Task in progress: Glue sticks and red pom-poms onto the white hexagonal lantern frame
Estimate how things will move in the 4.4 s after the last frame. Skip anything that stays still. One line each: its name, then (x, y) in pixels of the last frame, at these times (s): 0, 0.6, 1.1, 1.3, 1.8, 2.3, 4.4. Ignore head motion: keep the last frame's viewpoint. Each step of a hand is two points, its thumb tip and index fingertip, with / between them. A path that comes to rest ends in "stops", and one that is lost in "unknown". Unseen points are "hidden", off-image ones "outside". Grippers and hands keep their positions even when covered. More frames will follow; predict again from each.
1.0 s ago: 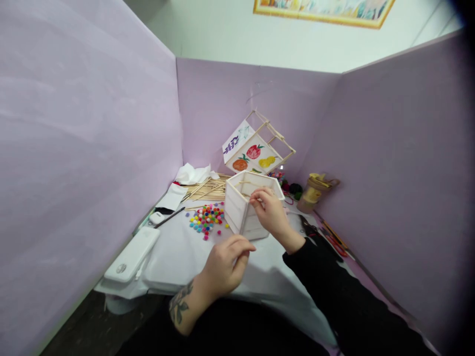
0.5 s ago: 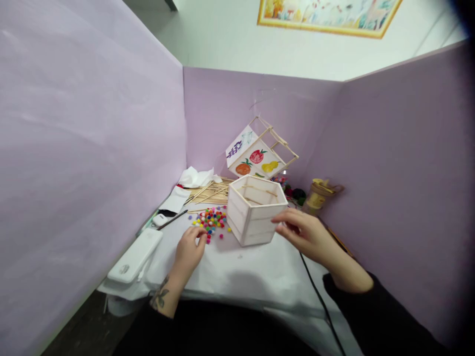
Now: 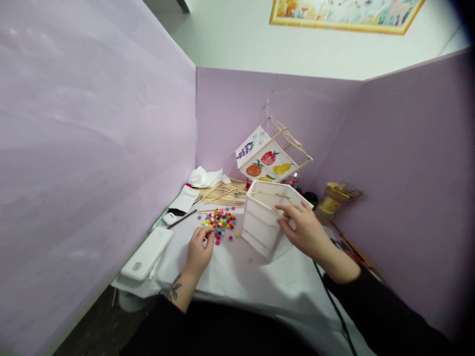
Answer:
white hexagonal lantern frame: (273, 220) (286, 231) (283, 227) (277, 219) (296, 231) (295, 233) (266, 216)
pile of colorful pom-poms: (219, 222) (221, 217) (223, 212) (224, 208) (221, 212) (227, 209) (222, 205)
left hand: (210, 233)/(214, 230) (235, 242)/(231, 218) (237, 219)/(232, 205) (233, 219)/(232, 205) (218, 248)/(207, 216) (233, 215)/(221, 196) (249, 265)/(253, 258)
right hand: (280, 219)/(273, 209) (312, 238)/(307, 231) (303, 229)/(298, 228) (296, 219)/(292, 220) (329, 232)/(325, 233) (332, 233)/(329, 235) (302, 206)/(306, 205)

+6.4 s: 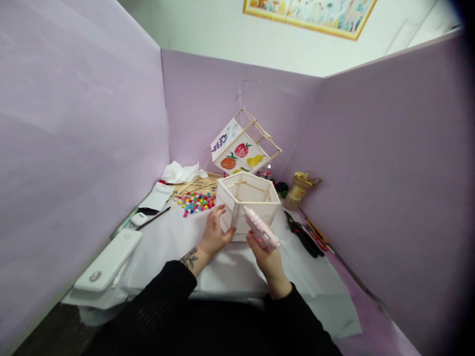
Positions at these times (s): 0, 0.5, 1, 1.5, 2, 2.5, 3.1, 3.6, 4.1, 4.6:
pink hot glue gun: (261, 229) (257, 227) (257, 227) (258, 226) (257, 227) (274, 230) (295, 228) (290, 227) stops
red pom-pom: hidden hidden hidden hidden hidden hidden hidden (205, 201) (221, 212) (226, 215)
left hand: (231, 227)/(225, 211) (231, 226)/(225, 211) (231, 226)/(225, 210) (230, 226)/(225, 210) (230, 226)/(225, 210) (196, 208)/(196, 202) (189, 212)/(188, 209) (204, 202)/(192, 199) (222, 213)/(214, 208) (229, 216)/(222, 209)
right hand: (248, 235)/(250, 225) (245, 232)/(248, 226) (246, 230)/(246, 222) (246, 231)/(247, 223) (246, 232)/(247, 229) (259, 238)/(256, 235) (284, 236)/(277, 234) (280, 234)/(273, 231) stops

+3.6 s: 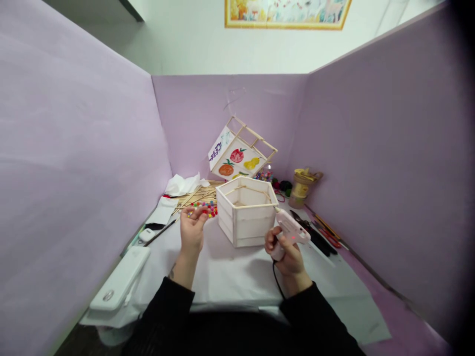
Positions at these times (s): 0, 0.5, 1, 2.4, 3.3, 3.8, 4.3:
pink hot glue gun: (291, 227) (290, 227) (289, 227) (289, 227) (291, 227) (289, 229) (274, 239)
red pom-pom: (206, 211) (220, 220) (226, 222) (237, 209) stops
left hand: (204, 211)/(193, 210) (220, 221)/(213, 217) (228, 223)/(221, 217) (237, 211)/(234, 205) (220, 207)/(217, 199) (191, 219)/(191, 219) (201, 217)/(204, 217)
right hand: (281, 237)/(275, 233) (281, 236)/(274, 233) (279, 236)/(273, 233) (279, 236)/(273, 232) (280, 236)/(274, 232) (288, 243)/(273, 237) (278, 253)/(261, 246)

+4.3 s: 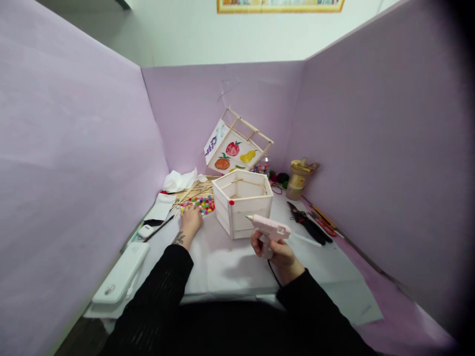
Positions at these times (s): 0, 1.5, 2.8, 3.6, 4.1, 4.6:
pink hot glue gun: (269, 229) (269, 236) (263, 243) stops
red pom-pom: hidden (229, 217) (231, 225) stops
left hand: (199, 212)/(202, 211) (230, 217)/(225, 212) (229, 226)/(227, 224) stops
right hand: (273, 243)/(257, 237) (254, 246)/(251, 239) (247, 253)/(244, 246) (247, 254)/(246, 249) (247, 253)/(246, 250) (248, 253)/(244, 242)

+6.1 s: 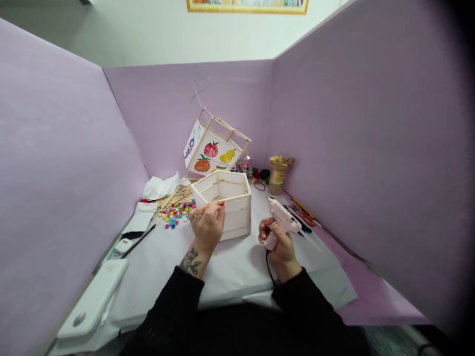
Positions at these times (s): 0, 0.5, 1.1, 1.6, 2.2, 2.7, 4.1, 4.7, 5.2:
pink hot glue gun: (283, 219) (283, 218) (283, 219) (282, 219) (286, 216) (277, 215) (256, 247) stops
red pom-pom: (222, 203) (223, 203) (223, 203) (223, 203) (203, 208) stops
left hand: (221, 206)/(222, 206) (223, 205)/(224, 205) (222, 209)/(222, 205) (222, 204)/(221, 202) (153, 208)/(154, 203) (202, 213)/(198, 211) (212, 231)/(211, 226) (214, 232)/(213, 229) (213, 233)/(213, 230)
right hand: (274, 225)/(267, 224) (273, 225)/(267, 225) (272, 226)/(267, 225) (272, 226)/(267, 225) (278, 219)/(272, 216) (271, 218)/(265, 218) (236, 261)/(235, 247) (234, 263)/(235, 254) (233, 263)/(233, 253)

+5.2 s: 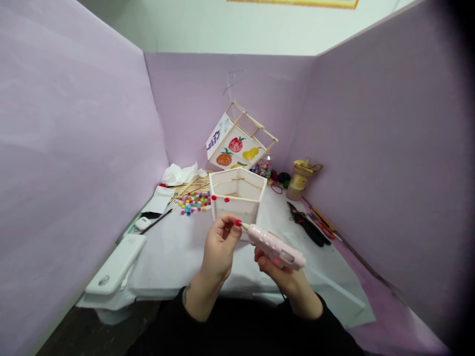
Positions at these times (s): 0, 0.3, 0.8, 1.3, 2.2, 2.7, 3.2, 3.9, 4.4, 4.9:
pink hot glue gun: (275, 247) (275, 247) (274, 247) (274, 250) (301, 226) (300, 225) (300, 225) (299, 226) (298, 224) (293, 226)
red pom-pom: (237, 222) (237, 223) (236, 224) (234, 222) (239, 202) stops
left hand: (241, 224)/(237, 222) (240, 223)/(235, 222) (239, 224)/(233, 222) (239, 223)/(232, 221) (238, 203)/(236, 200) (240, 201)/(236, 199) (229, 208)/(228, 202) (240, 201)/(240, 196) (187, 195)/(189, 194) (200, 209)/(203, 204)
right hand: (255, 257)/(254, 248) (255, 257)/(256, 253) (256, 257)/(256, 253) (256, 261)/(259, 257) (288, 230)/(282, 230) (288, 230)/(281, 231) (287, 231)/(281, 231) (287, 231)/(280, 231) (286, 230)/(281, 228) (280, 231)/(277, 229)

